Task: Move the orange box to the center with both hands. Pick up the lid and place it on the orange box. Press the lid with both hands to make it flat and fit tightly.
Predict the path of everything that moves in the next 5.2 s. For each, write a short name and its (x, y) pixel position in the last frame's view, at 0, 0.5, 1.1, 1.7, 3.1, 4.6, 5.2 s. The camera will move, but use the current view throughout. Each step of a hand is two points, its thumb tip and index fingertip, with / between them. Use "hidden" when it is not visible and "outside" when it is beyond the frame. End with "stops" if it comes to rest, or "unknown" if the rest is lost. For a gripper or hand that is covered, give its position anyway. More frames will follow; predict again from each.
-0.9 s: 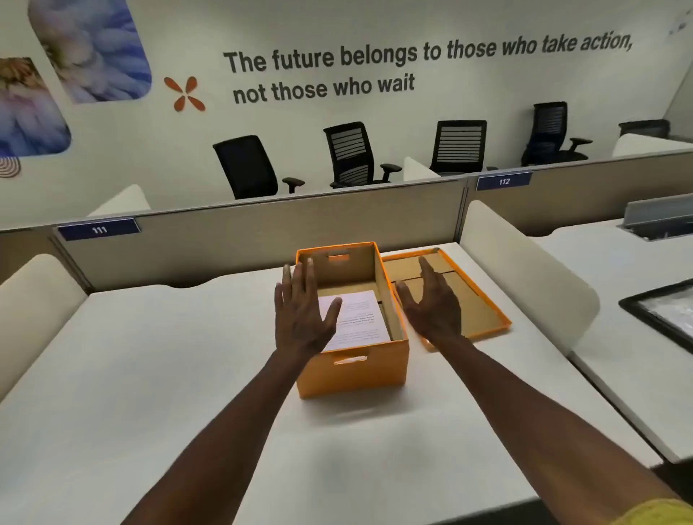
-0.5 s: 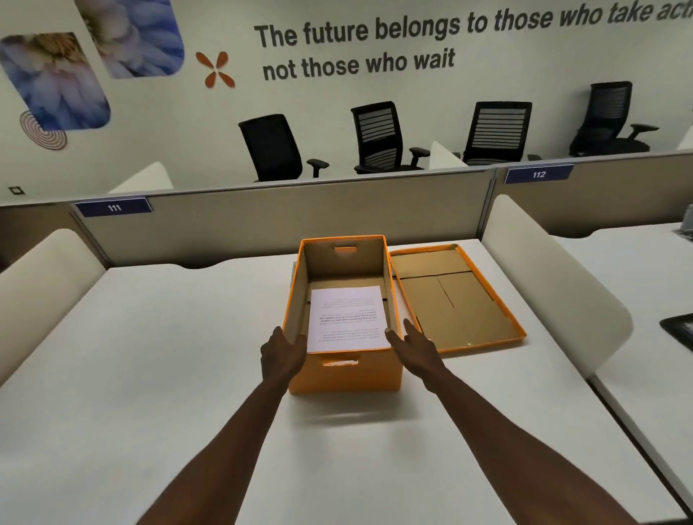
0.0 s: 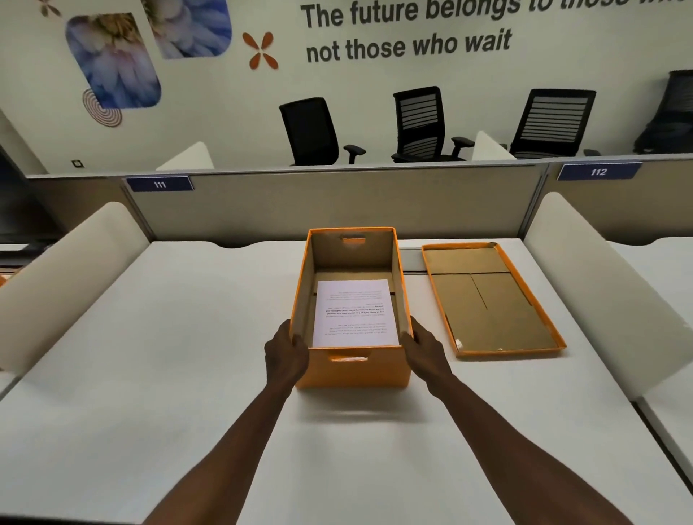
orange cardboard box: (352, 310) (339, 373) stops
orange box lid: (487, 299) (487, 299) (494, 295) (503, 282) (384, 279) (345, 290) (355, 299)
left hand: (294, 335)/(291, 325) (399, 339)/(401, 314) (474, 348)/(454, 326) (500, 325)/(471, 316) (338, 261)/(319, 253) (306, 304)/(291, 290) (313, 247)/(300, 239)
right hand: (403, 330)/(401, 315) (448, 334)/(461, 329) (541, 336)/(573, 324) (558, 318)/(555, 319) (431, 285)/(439, 277) (395, 293)/(405, 278) (380, 243)/(389, 229)

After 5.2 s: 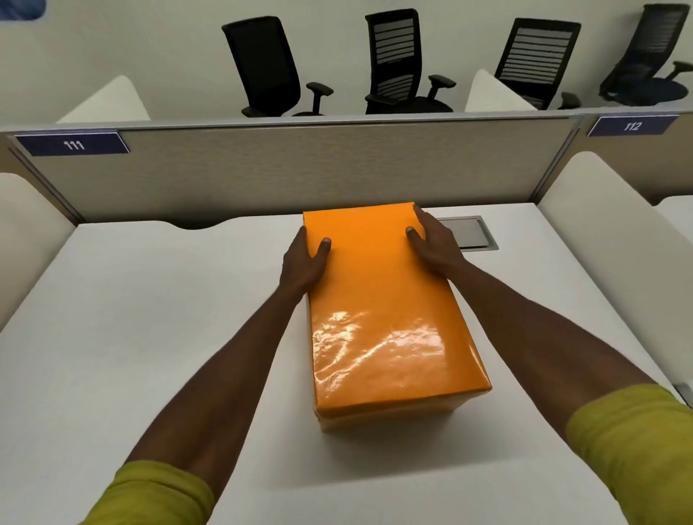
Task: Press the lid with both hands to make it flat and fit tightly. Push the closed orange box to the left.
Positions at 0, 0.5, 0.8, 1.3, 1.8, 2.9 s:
orange cardboard box: (388, 418) (388, 418) (388, 418) (388, 418) (390, 411) (70, 425)
orange box lid: (384, 303) (384, 304) (381, 300) (380, 297) (380, 302) (34, 304)
left hand: (326, 240)/(303, 227) (327, 242)/(301, 227) (320, 287)/(300, 275) (321, 309)/(299, 292) (360, 398)/(312, 329) outside
right hand: (410, 229)/(418, 209) (410, 229)/(415, 212) (434, 279)/(448, 261) (456, 292)/(460, 285) (441, 363)/(452, 330) (101, 360)/(163, 317)

